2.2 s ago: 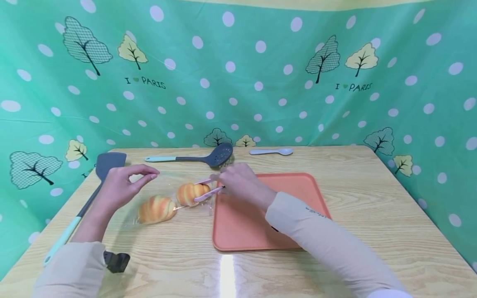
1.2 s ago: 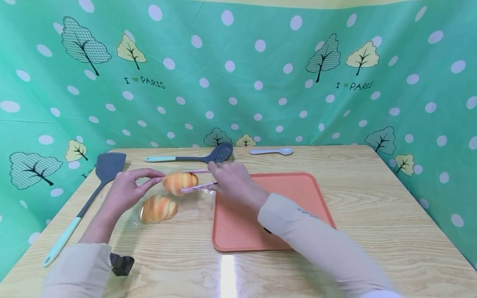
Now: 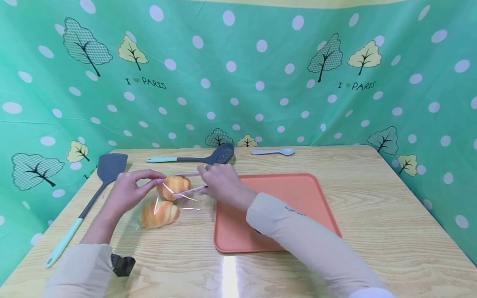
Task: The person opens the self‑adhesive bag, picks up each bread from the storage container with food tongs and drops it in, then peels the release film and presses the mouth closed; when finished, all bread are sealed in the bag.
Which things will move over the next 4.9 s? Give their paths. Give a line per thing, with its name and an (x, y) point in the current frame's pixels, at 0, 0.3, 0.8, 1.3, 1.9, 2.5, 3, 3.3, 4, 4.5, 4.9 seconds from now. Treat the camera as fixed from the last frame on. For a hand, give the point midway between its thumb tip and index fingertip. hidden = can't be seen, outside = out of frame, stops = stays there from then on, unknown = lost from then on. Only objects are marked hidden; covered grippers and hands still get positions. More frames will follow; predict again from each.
pink-tipped food tongs: (198, 181) (194, 180) (193, 181) (197, 182) (205, 184) (229, 178) (262, 171) (283, 168) (333, 175) (351, 188) (358, 196)
right hand: (198, 186) (193, 184) (193, 185) (196, 185) (205, 189) (224, 181) (252, 171) (273, 172) (322, 180) (343, 190) (351, 198)

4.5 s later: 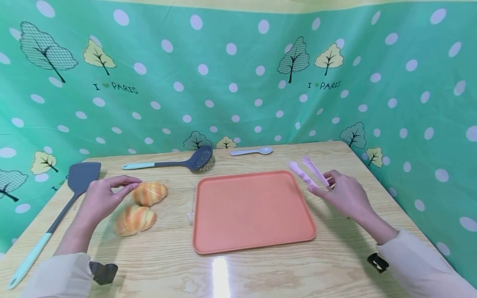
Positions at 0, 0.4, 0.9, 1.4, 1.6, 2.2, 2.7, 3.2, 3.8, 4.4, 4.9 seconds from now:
pink-tipped food tongs: (320, 181) (327, 189) (327, 197) (326, 198) stops
right hand: (315, 184) (323, 192) (324, 198) (323, 199) (322, 198) (317, 180) (285, 181) (254, 185) (220, 195) (187, 205) (175, 210)

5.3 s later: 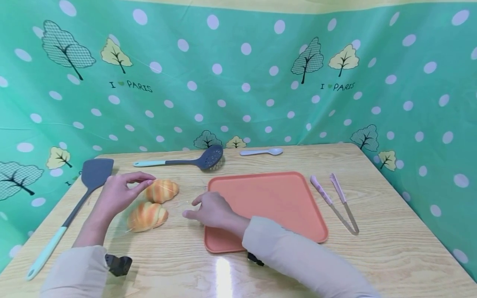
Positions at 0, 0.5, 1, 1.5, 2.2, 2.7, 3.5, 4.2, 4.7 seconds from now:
striped bread roll: (148, 217) (148, 217) (148, 217) (148, 217) (148, 217) (148, 217) (155, 214) (164, 215) (174, 206)
clear self-adhesive plastic bag: (158, 206) (158, 206) (158, 206) (159, 206) (165, 204) (165, 205) (162, 200) (163, 194) (165, 187)
left hand: (149, 182) (149, 183) (153, 184) (176, 173) (188, 176) (186, 181) (170, 170) (158, 158) (143, 150)
right hand: (184, 211) (180, 219) (179, 227) (176, 230) (176, 231) (176, 229) (174, 219) (185, 200) (190, 184)

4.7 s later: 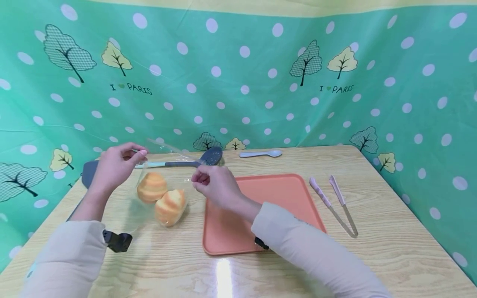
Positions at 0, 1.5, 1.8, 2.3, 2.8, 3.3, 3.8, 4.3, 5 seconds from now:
striped bread roll: (152, 187) (154, 192) (155, 190) (151, 194) (151, 193) (151, 204) (152, 203) (150, 204) (156, 200)
striped bread roll: (171, 207) (184, 192) (185, 191) (179, 195) (180, 193) (181, 202) (181, 202) (177, 203) (181, 206)
left hand: (142, 152) (120, 162) (124, 161) (127, 162) (121, 162) (120, 167) (122, 165) (124, 163) (145, 159)
right hand: (189, 185) (195, 166) (193, 156) (194, 163) (191, 168) (194, 172) (197, 169) (177, 154) (145, 153)

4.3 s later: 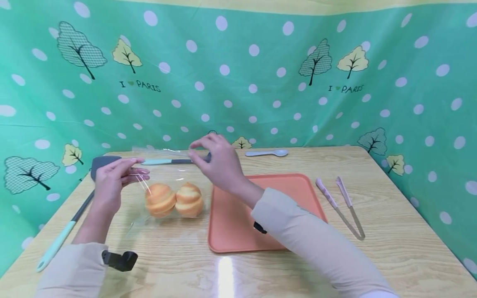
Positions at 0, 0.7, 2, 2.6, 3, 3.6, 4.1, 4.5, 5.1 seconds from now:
thin clear release film strip: hidden hidden hidden hidden hidden (176, 149) (182, 151) (188, 151) (198, 155)
left hand: (133, 159) (154, 156) (167, 159) (168, 159) (168, 160) (163, 158) (156, 158) (151, 156) (146, 157)
right hand: (185, 151) (154, 150) (168, 148) (171, 149) (173, 148) (178, 147) (184, 148) (191, 150) (202, 150)

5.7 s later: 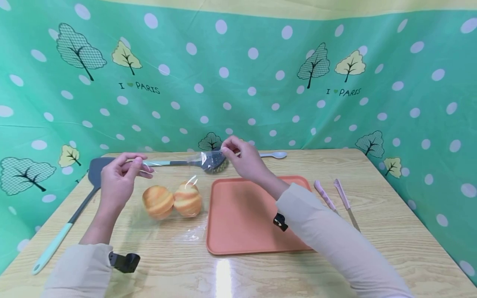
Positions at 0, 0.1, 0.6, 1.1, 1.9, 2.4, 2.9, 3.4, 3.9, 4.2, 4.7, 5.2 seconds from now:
striped bread roll: (158, 202) (158, 202) (157, 201) (157, 200) (156, 198) (159, 196) stops
thin clear release film strip: (211, 156) (214, 155) (223, 152) (232, 151) (257, 150) (271, 146) (278, 143) (288, 149) (272, 171) (257, 202) (235, 243) (228, 266)
right hand: (219, 151) (222, 151) (236, 147) (250, 147) (278, 147) (295, 140) (304, 133) (301, 131) (272, 167) (257, 199) (233, 243) (226, 269)

